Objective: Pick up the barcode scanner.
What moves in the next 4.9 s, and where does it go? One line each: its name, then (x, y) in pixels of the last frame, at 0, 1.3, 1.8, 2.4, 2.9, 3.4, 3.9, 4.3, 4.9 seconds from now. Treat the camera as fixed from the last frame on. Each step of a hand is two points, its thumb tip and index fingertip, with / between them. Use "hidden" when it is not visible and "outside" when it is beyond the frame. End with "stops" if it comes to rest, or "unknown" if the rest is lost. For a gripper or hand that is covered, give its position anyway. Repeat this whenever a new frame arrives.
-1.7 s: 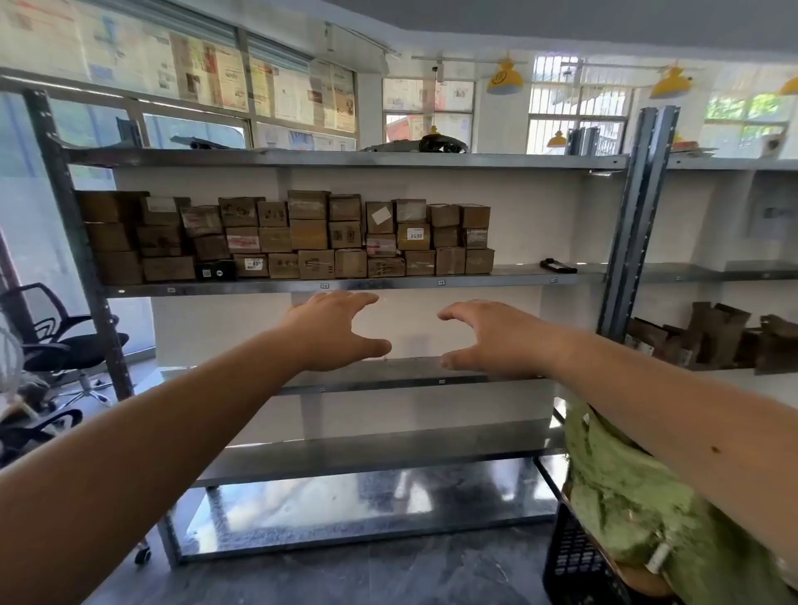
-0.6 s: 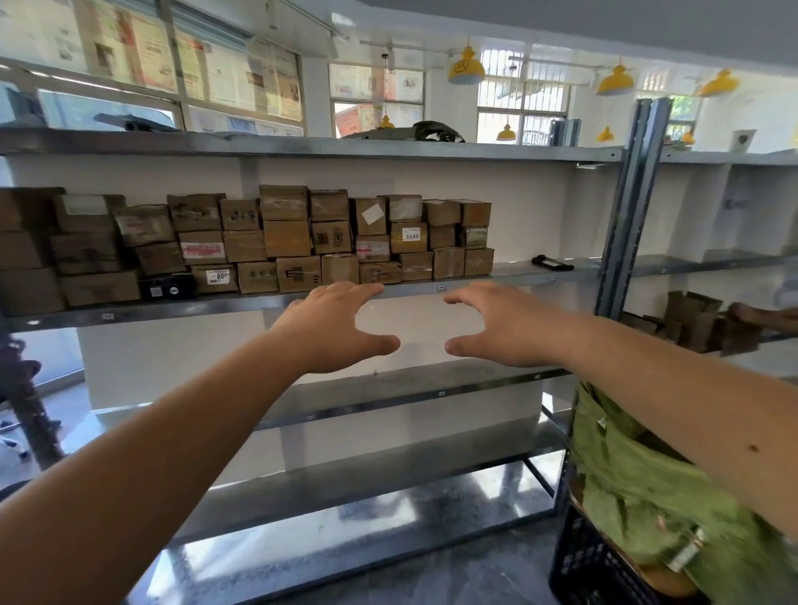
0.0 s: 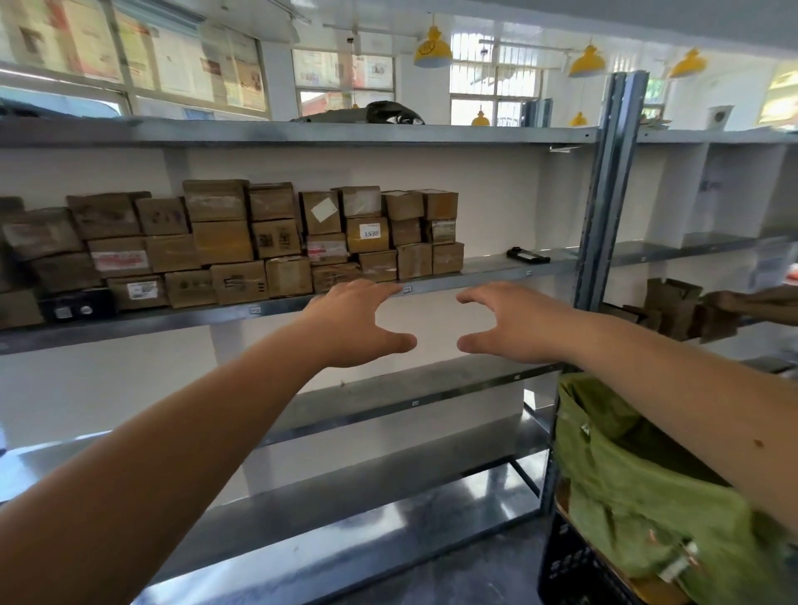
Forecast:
left hand: (417, 336)/(399, 280) (523, 265)/(509, 243) (523, 263)/(509, 252) (526, 257)/(505, 257) (524, 259)/(503, 260) stops
right hand: (453, 341)/(452, 290) (542, 268)/(545, 251) (524, 264)/(529, 257) (509, 255)/(522, 250) (516, 254)/(525, 251) (523, 256)/(528, 256) (531, 259)/(533, 259) (525, 262)/(534, 257) (528, 261)/(538, 263)

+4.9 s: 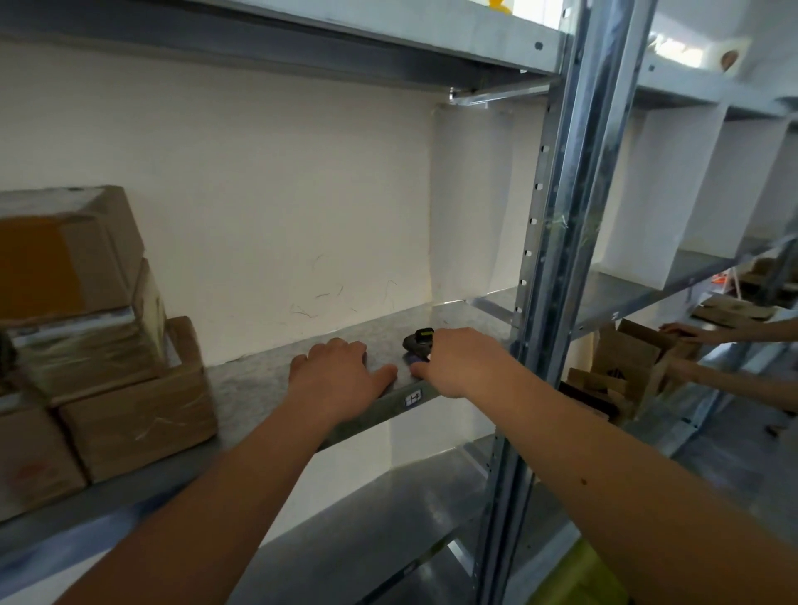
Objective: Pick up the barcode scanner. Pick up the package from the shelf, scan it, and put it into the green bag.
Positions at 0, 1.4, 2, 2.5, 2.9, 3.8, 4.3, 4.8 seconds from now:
black handheld barcode scanner: (420, 344) (433, 373) (428, 420) (313, 362) (191, 264) (200, 236) (302, 277) (405, 436)
cardboard package with orange tape and white label: (65, 253) (65, 253) (65, 253) (65, 253) (65, 253) (113, 227) (196, 239) (249, 392)
left hand: (392, 365)/(360, 364) (402, 401)/(369, 357) (396, 488)/(320, 412) (228, 444)/(122, 373) (115, 291)/(21, 219) (52, 175)/(37, 165) (210, 318)/(61, 131) (393, 556)/(120, 360)
right hand: (413, 361)/(435, 366) (430, 392)/(451, 362) (439, 448)/(435, 397) (327, 389)/(337, 356) (187, 283)/(230, 273) (183, 244)/(218, 262) (296, 293)/(298, 283) (412, 466)/(379, 422)

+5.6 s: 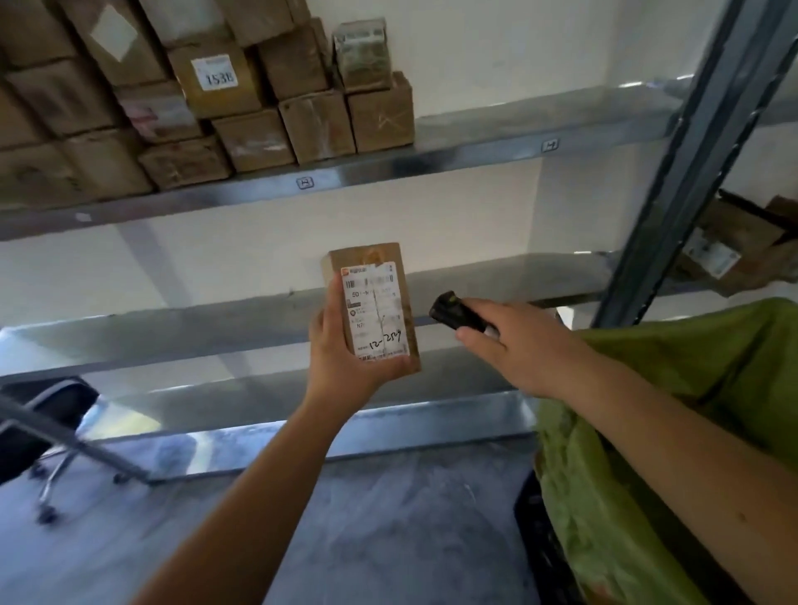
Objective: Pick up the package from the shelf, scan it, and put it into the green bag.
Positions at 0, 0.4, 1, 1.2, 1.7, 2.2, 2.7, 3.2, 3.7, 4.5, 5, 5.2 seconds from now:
black handheld barcode scanner: (458, 313) (408, 366) (393, 392) (397, 393) (456, 406) (671, 480) outside outside outside outside outside outside
cardboard package with orange tape and white label: (373, 311) (322, 311) (302, 315) (307, 314) (365, 361) (548, 405) (734, 432) (763, 454) (760, 493) (724, 586) (733, 596) hidden
left hand: (418, 365)/(341, 273) (363, 362)/(300, 278) (342, 363)/(281, 282) (342, 363)/(290, 280) (387, 421)/(355, 317) (551, 477)/(544, 347) (739, 499)/(725, 367) (760, 494)/(768, 408) (746, 516)/(770, 467) (715, 598)/(719, 560) (718, 604)/(713, 593) (703, 594)/(705, 587)
right hand: (459, 325)/(454, 302) (408, 376)/(409, 354) (386, 406)/(400, 380) (390, 407)/(407, 375) (436, 422)/(466, 392) (649, 491)/(708, 471) outside outside outside outside outside outside

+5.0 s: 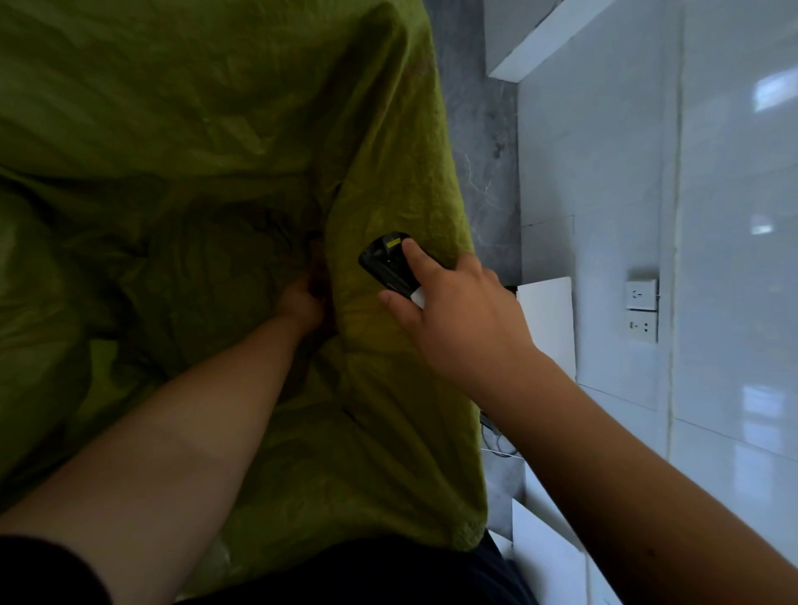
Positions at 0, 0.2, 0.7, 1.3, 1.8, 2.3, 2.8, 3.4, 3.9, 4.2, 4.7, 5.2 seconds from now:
black handheld barcode scanner: (391, 264) (393, 271) (364, 295) (344, 325) (320, 374) outside hidden hidden hidden hidden hidden hidden
left hand: (327, 294)/(315, 279) (320, 306)/(311, 287) (285, 321)/(268, 274) (231, 339)/(188, 259) (209, 458)/(93, 380) outside unknown
right hand: (386, 289)/(410, 234) (386, 296)/(411, 241) (354, 323)/(385, 258) (326, 360)/(376, 279) (317, 425)/(341, 309) outside unknown

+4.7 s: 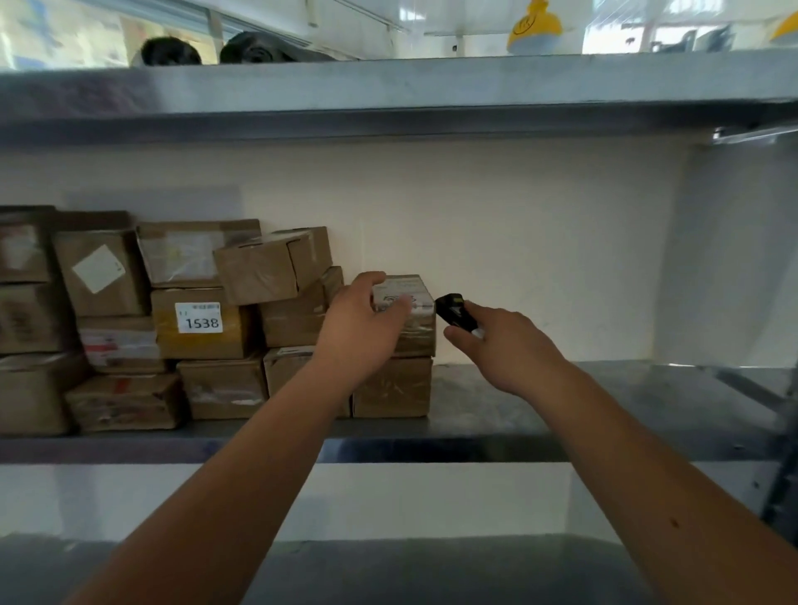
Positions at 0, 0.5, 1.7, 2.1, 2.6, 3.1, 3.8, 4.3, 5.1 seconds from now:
black handheld barcode scanner: (455, 312) (483, 317) (537, 389) (534, 412) (574, 427) (614, 525) hidden hidden outside
small clear-taped package with blue-marked label: (405, 314) (422, 296) (450, 275) (450, 279) (479, 303) (502, 392) outside outside outside
left hand: (403, 291)/(387, 269) (439, 316)/(385, 254) (482, 337)/(448, 226) (476, 339)/(452, 230) (507, 370)/(475, 245) (535, 491)/(497, 322) outside unknown
right hand: (449, 324)/(457, 305) (476, 328)/(486, 301) (542, 404)/(531, 369) (540, 433)/(535, 383) (575, 447)/(580, 396) (603, 549)/(619, 489) unknown

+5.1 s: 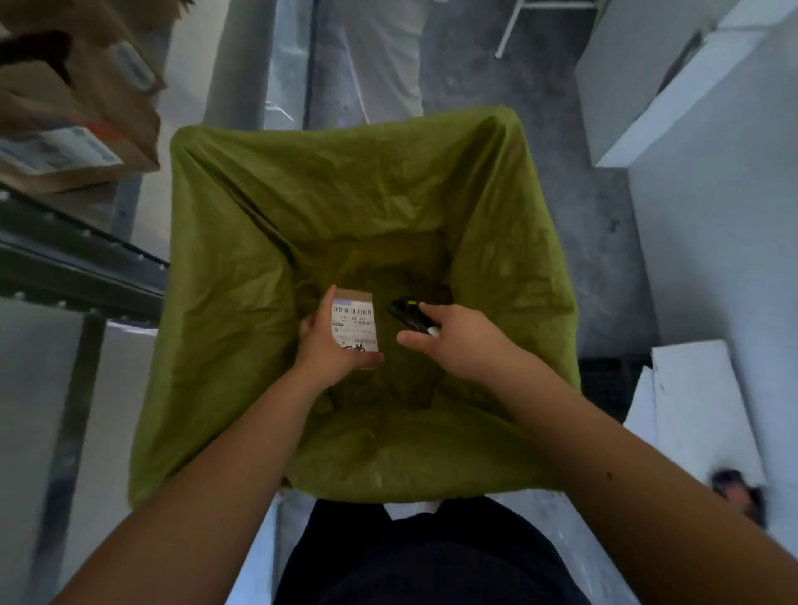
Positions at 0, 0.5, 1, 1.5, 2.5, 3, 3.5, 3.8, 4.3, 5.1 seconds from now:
black handheld barcode scanner: (411, 316) (408, 314) (410, 326) (411, 344) (405, 336) (395, 320) (374, 300) (308, 330) outside hidden
small clear-taped package with blue-marked label: (353, 326) (351, 315) (378, 276) (402, 261) (402, 257) (400, 259) (400, 259) (400, 259) hidden hidden
left hand: (385, 360)/(328, 284) (372, 341)/(334, 289) (399, 289)/(360, 255) (392, 270)/(390, 243) (379, 273)/(388, 251) (351, 311)/(349, 277) (326, 320)/(298, 272) (243, 401)/(175, 358) outside unknown
right hand: (398, 332)/(422, 297) (398, 320)/(422, 311) (402, 332)/(424, 327) (403, 351)/(419, 349) (397, 343)/(416, 338) (378, 332)/(409, 316) (364, 313)/(387, 280) (301, 355)/(316, 304) outside unknown

